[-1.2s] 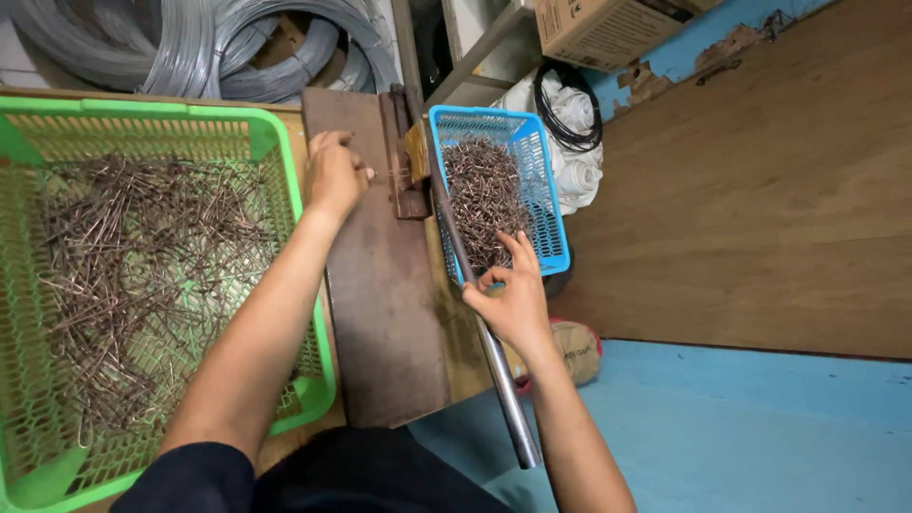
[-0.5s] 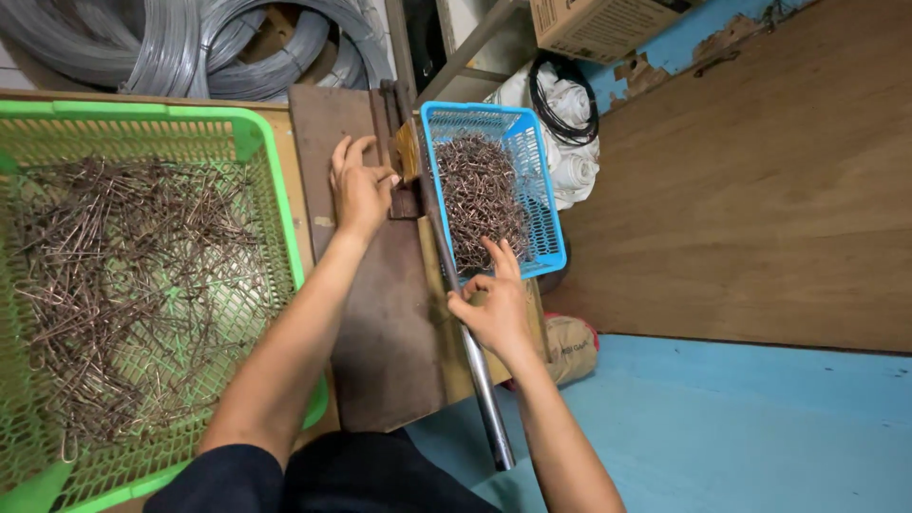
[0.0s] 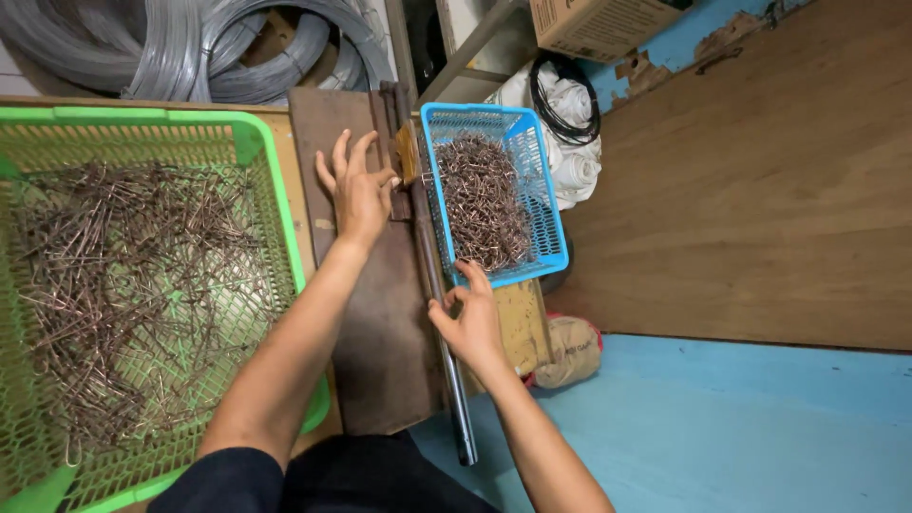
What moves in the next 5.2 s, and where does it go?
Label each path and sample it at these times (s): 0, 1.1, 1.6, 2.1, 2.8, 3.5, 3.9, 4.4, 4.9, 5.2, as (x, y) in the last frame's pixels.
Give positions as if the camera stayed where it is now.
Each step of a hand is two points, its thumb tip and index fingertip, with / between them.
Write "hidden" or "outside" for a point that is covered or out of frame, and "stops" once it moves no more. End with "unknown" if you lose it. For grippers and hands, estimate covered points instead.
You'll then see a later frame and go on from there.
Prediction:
long metal lever handle: (437, 296) (434, 292) (430, 284) (432, 277) (431, 279) (441, 293) (476, 287) (463, 286) (445, 293) (434, 288)
small copper wire piece: (403, 181) (403, 177) (402, 174) (404, 171) (403, 174) (406, 179) (406, 186) (408, 192) (393, 203) (393, 211)
left hand: (398, 183)/(398, 179) (400, 177)/(400, 172) (400, 165)/(374, 119) (408, 169)/(385, 129) (402, 173)/(400, 168) (403, 180)/(402, 174) (401, 187)/(400, 184) (403, 196)/(402, 191) (385, 219)/(379, 213) (385, 221)/(378, 213)
right hand: (431, 308)/(447, 313) (436, 285)/(428, 337) (430, 284)/(421, 333) (431, 280)/(419, 332) (430, 279)/(419, 333) (435, 305)/(453, 311) (469, 288)/(481, 289) (457, 288)/(465, 288) (440, 299)/(450, 299) (431, 301)/(439, 299)

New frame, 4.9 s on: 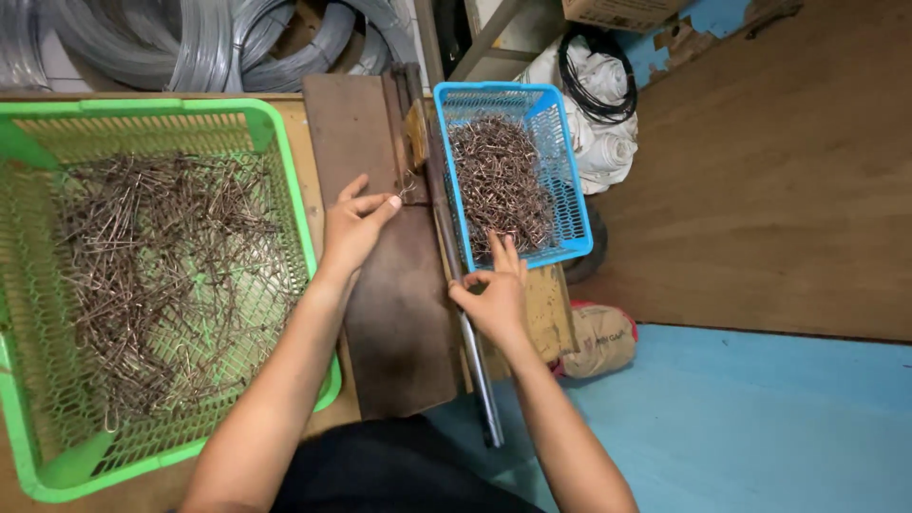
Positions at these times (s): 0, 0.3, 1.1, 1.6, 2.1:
small copper wire piece: (406, 190) (403, 197) (483, 223) hidden hidden
left hand: (398, 206)/(392, 200) (395, 207)/(389, 200) (472, 223)/(473, 216) (520, 161)/(521, 155) (383, 242)/(383, 232)
right hand: (453, 287)/(463, 287) (446, 288)/(454, 287) (492, 230)/(498, 227) (557, 192)/(564, 198) (453, 228)/(452, 219)

